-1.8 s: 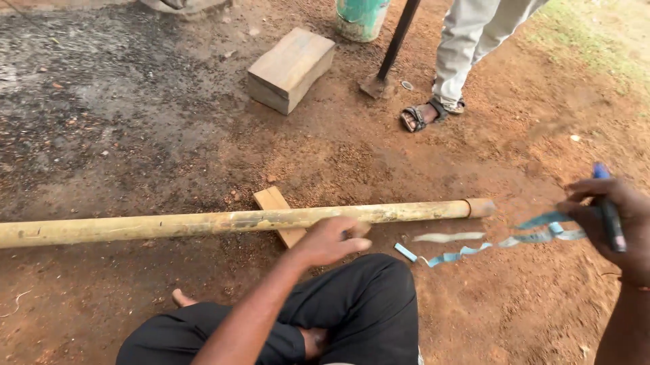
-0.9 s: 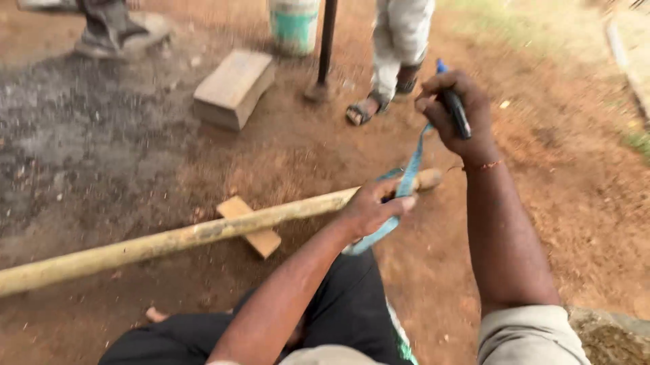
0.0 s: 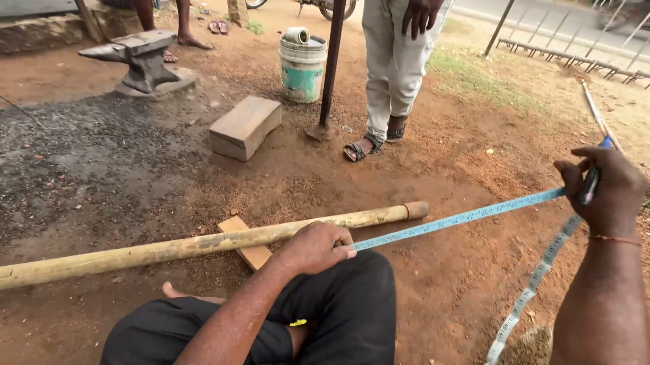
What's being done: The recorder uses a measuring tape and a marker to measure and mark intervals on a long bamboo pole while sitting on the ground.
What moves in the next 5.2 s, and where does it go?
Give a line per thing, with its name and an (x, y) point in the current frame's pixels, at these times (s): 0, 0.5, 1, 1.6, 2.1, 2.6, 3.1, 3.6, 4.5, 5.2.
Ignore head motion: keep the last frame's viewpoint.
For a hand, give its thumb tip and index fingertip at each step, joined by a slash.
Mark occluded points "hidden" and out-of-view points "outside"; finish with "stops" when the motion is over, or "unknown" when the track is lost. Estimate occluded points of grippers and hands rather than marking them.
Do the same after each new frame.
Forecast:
blue and white measuring tape: (477, 214) (429, 289) (406, 275) (389, 260) (305, 242) (357, 257) (391, 258) (406, 267) (421, 317) (317, 228)
black marker with blue tip: (592, 176) (515, 135) (298, 239) (293, 233) (337, 222) (319, 224) (296, 226) (293, 245) (424, 164) (230, 230)
left hand: (352, 253)/(347, 251) (347, 270)/(344, 267) (285, 262)/(280, 261) (262, 264)/(263, 264) (261, 262)/(260, 265) (252, 267)/(250, 270) (266, 267)/(266, 267) (264, 259)/(262, 260) (223, 243)/(221, 244) (233, 267)/(204, 241)
right hand: (559, 168)/(577, 161) (471, 162)/(473, 151) (278, 247)/(281, 238) (283, 240)/(281, 232) (336, 224)/(325, 208) unknown

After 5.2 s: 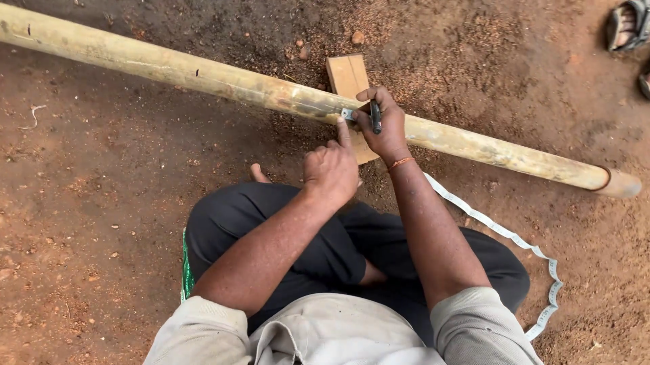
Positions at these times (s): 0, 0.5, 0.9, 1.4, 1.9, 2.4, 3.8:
blue and white measuring tape: (503, 231) (498, 232) (500, 236) (490, 239) (386, 184) (384, 186) (515, 274)
black marker with blue tip: (375, 115) (371, 113) (401, 120) (375, 119) (383, 121) (382, 123) (457, 153)
left hand: (356, 179)/(335, 117) (349, 162)/(341, 121) (351, 133)/(349, 126) (337, 136)/(316, 111) (347, 159)/(338, 116) (348, 165)/(336, 117) (362, 149)/(332, 114)
right hand: (356, 113)/(361, 99) (348, 117)/(356, 99) (366, 130)/(369, 112) (361, 118)/(361, 109) (368, 120)/(368, 108) (366, 121)/(368, 110) (453, 159)/(460, 145)

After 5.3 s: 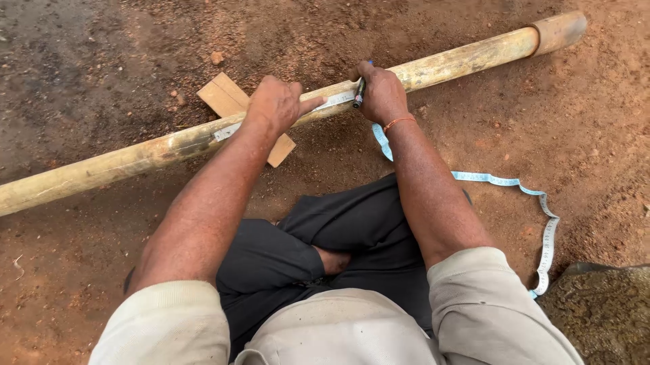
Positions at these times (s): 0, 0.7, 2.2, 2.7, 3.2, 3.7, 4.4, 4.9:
blue and white measuring tape: (482, 177) (487, 62) (460, 83) (427, 89) (427, 90) (421, 90) stops
black marker with blue tip: (362, 87) (541, 50) (390, 64) (327, 93) (333, 89) (333, 74) (332, 75) (333, 82)
left hand: (280, 112)/(323, 101) (278, 109)/(324, 102) (271, 111)/(310, 104) (266, 110)/(307, 101) (256, 120)/(298, 116) (256, 122)/(301, 113) (259, 123)/(301, 113) (253, 145)/(252, 143)
right hand: (358, 99)/(355, 79) (508, 55)/(513, 43) (379, 49)/(371, 52) (321, 99)/(315, 88) (332, 101)/(323, 86) (311, 87)/(311, 86) (307, 81)/(308, 75) (321, 94)/(321, 86)

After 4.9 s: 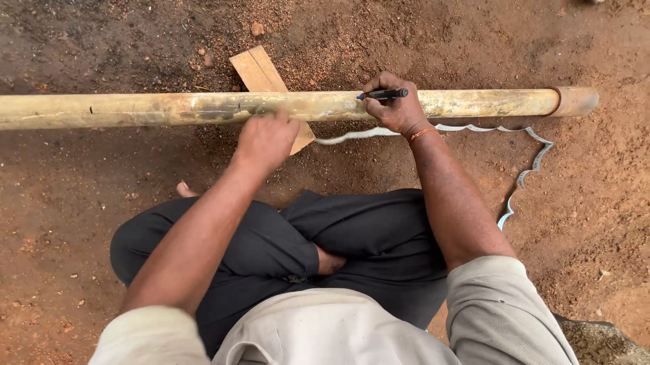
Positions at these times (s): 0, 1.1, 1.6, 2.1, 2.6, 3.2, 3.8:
blue and white measuring tape: (472, 128) (440, 123) (446, 115) (554, 147) (552, 136) (549, 140) (558, 204)
black marker with blue tip: (384, 94) (471, 79) (491, 77) (591, 100) (578, 96) (598, 140) (402, 131)
left hand: (282, 135)/(283, 132) (373, 88)/(373, 87) (350, 91)/(348, 89) (346, 107)/(344, 100) (339, 101)/(338, 98) (351, 92)/(352, 85) (343, 129)/(345, 127)
right hand: (368, 102)/(369, 94) (440, 89)/(447, 77) (458, 88)/(463, 73) (560, 97)/(568, 91) (565, 102)/(574, 86) (584, 135)/(600, 123) (362, 141)/(370, 106)

